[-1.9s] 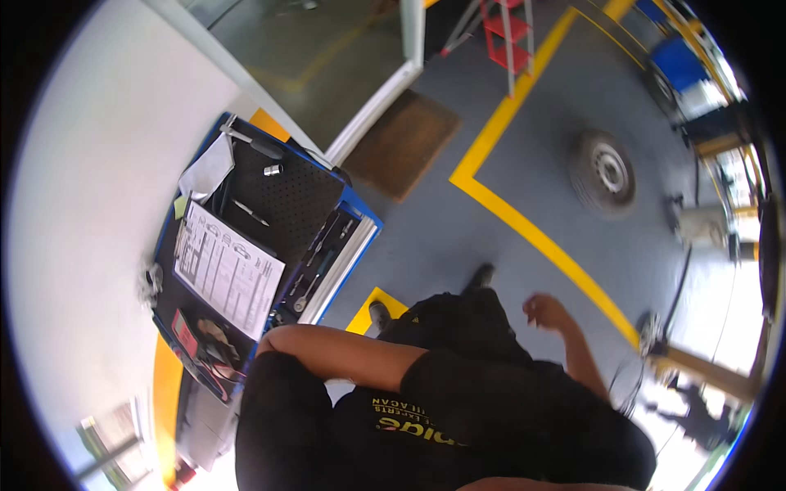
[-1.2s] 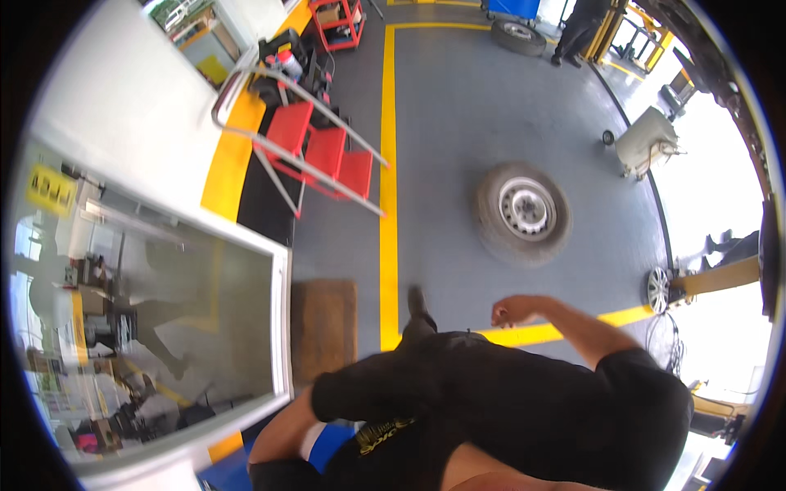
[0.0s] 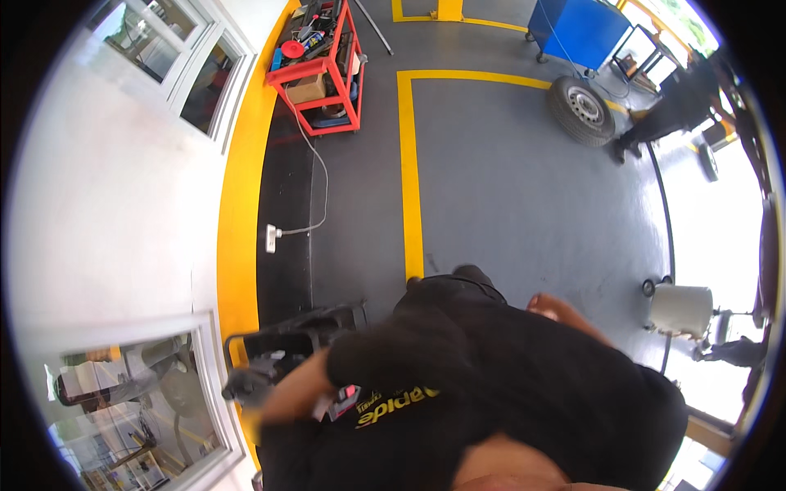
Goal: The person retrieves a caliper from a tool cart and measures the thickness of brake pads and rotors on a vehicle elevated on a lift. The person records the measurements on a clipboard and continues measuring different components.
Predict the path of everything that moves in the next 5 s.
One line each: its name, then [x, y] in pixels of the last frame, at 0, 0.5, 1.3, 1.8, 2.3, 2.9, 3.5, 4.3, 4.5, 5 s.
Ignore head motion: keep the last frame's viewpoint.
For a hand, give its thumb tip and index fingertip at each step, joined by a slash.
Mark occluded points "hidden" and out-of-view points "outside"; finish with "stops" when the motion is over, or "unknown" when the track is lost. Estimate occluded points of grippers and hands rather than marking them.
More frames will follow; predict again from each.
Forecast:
flat cream and green box: hidden outside [296, 4] outside [288, 1] [288, 1] [288, 1] hidden hidden hidden
long black plastic panel: hidden [297, 33] [297, 33] [297, 33] [298, 30] [296, 23] [291, 25] [284, 22] [284, 19] [283, 14]
left hand: [428, 356]/[459, 344] [316, 35]/[322, 34] [302, 57]/[297, 63] [297, 53]/[295, 57] [299, 41]/[286, 41] [297, 38]/[290, 32] [283, 38]/[279, 35] [285, 33]/[280, 35] [280, 34]/[279, 37] [282, 28]/[282, 31]
right hand: [528, 307]/[528, 309] [463, 82]/[467, 84] [300, 18]/[307, 15] [300, 14]/[303, 14] [310, 17]/[299, 14] [315, 8]/[302, 3] [305, 14]/[297, 14] [293, 44]/[291, 47] [290, 42]/[287, 45] [284, 32]/[280, 34]

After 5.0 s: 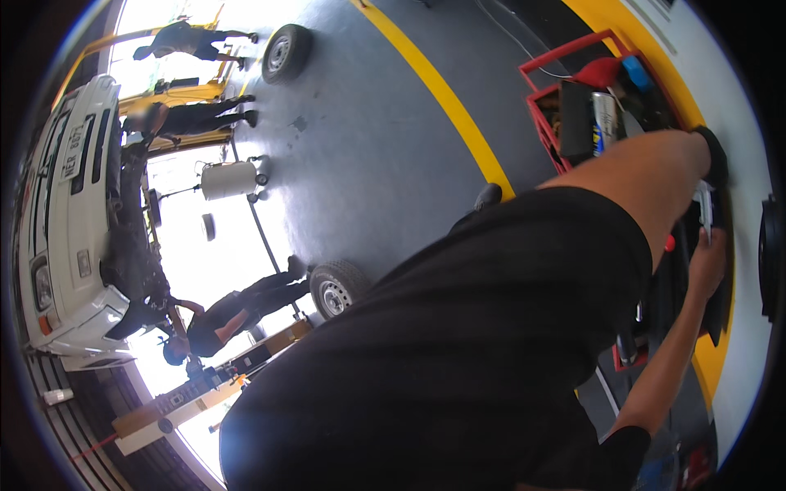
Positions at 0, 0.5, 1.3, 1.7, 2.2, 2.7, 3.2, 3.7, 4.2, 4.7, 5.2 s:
steel vernier caliper: [706, 215] [717, 250] [243, 103] [225, 92] [213, 40] [217, 33] [213, 41] [231, 40] [234, 39] [237, 38] [237, 46]
long black plastic panel: [721, 264] [696, 226] hidden hidden hidden hidden hidden hidden hidden hidden hidden
left hand: [707, 212]/[705, 208] [575, 115]/[587, 119] [237, 109]/[246, 101] [215, 120]/[222, 112] [192, 83]/[197, 79] [210, 50]/[214, 49] [210, 49]/[213, 47] [226, 45]/[229, 47] [248, 32]/[250, 36] [234, 38]/[238, 37] [237, 40]/[240, 40]
right hand: [707, 231]/[714, 235] [719, 263]/[721, 258] [239, 100]/[244, 93] unknown

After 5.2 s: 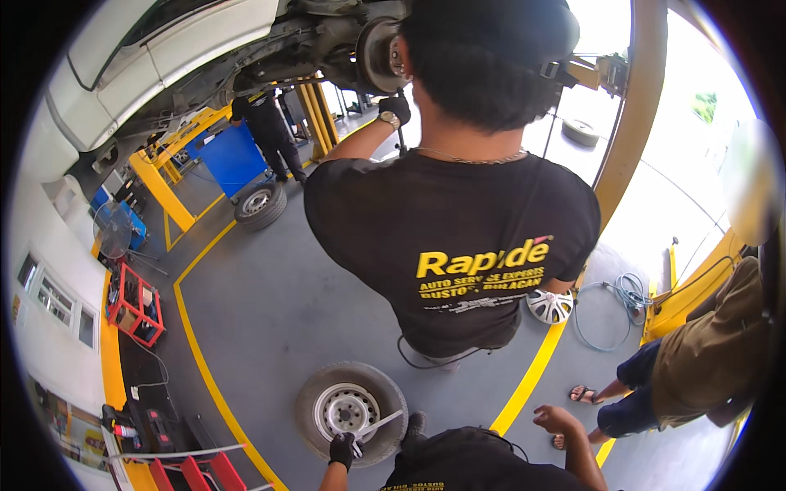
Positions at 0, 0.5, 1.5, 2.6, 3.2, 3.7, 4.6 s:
steel vernier caliper: [373, 427] [340, 451] hidden [364, 381] [391, 413] [349, 436] [347, 409]
left hand: [350, 435]/[352, 436] [314, 442]/[316, 442] [326, 472]/[326, 472] [321, 391]/[326, 388] [333, 434]/[344, 430] [304, 479]/[314, 482] [294, 459]/[303, 462]
right hand: [533, 422]/[535, 413] [445, 448]/[432, 440] unknown

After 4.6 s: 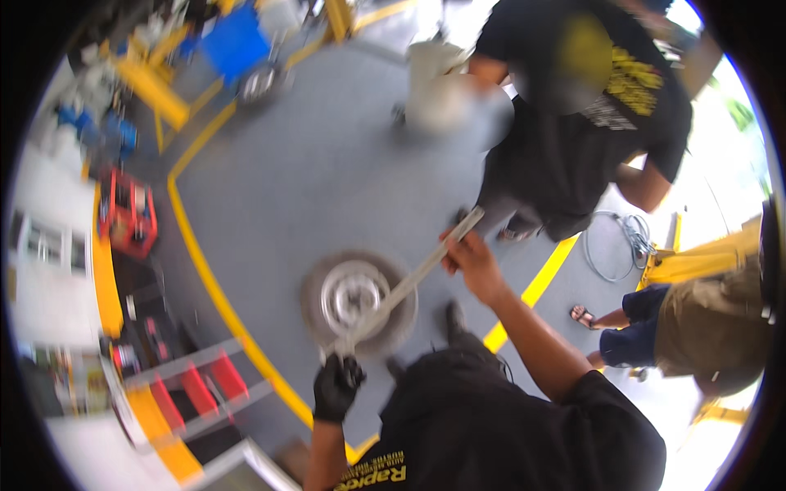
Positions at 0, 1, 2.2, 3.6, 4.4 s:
steel vernier caliper: [400, 290] [349, 413] [350, 392] stops
left hand: [329, 361]/[341, 363] [338, 449]/[345, 444] [342, 416]/[345, 415] stops
right hand: [443, 241]/[436, 242] [349, 386]/[351, 386] [354, 365]/[352, 370] stops

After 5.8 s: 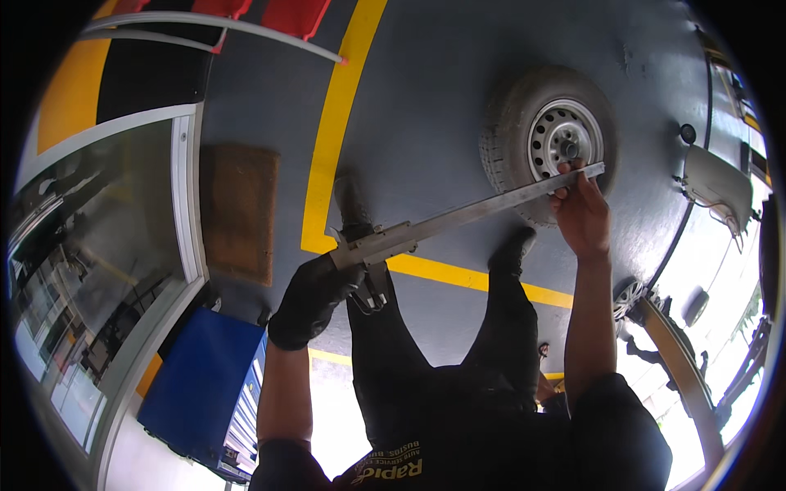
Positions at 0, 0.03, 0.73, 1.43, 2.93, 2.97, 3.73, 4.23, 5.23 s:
steel vernier caliper: [457, 218] [463, 218] [527, 249] [496, 216] hidden hidden hidden hidden hidden
left hand: [349, 268]/[357, 263] [355, 274]/[360, 267] [387, 341]/[386, 325] [328, 309]/[336, 287] unknown
right hand: [580, 178]/[573, 166] [596, 177]/[589, 164] [673, 190]/[668, 173] [657, 157]/[648, 146] unknown

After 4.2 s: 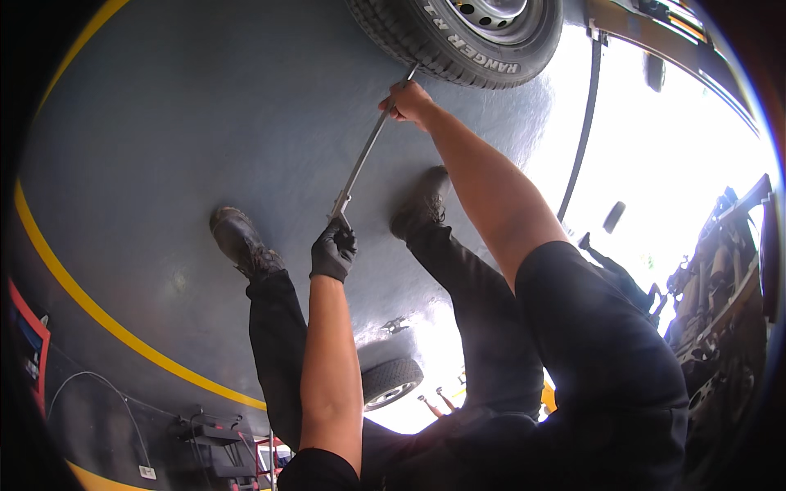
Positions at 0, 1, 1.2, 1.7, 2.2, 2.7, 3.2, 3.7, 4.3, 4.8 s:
steel vernier caliper: [368, 149] [371, 140] [372, 139] [355, 180] hidden hidden hidden hidden hidden hidden
left hand: [335, 218]/[340, 218] [331, 214]/[334, 219] [330, 214]/[334, 217] [300, 278]/[308, 271] unknown
right hand: [391, 85]/[384, 99] [391, 90]/[381, 102] [390, 90]/[381, 101] [400, 102]/[389, 109] unknown

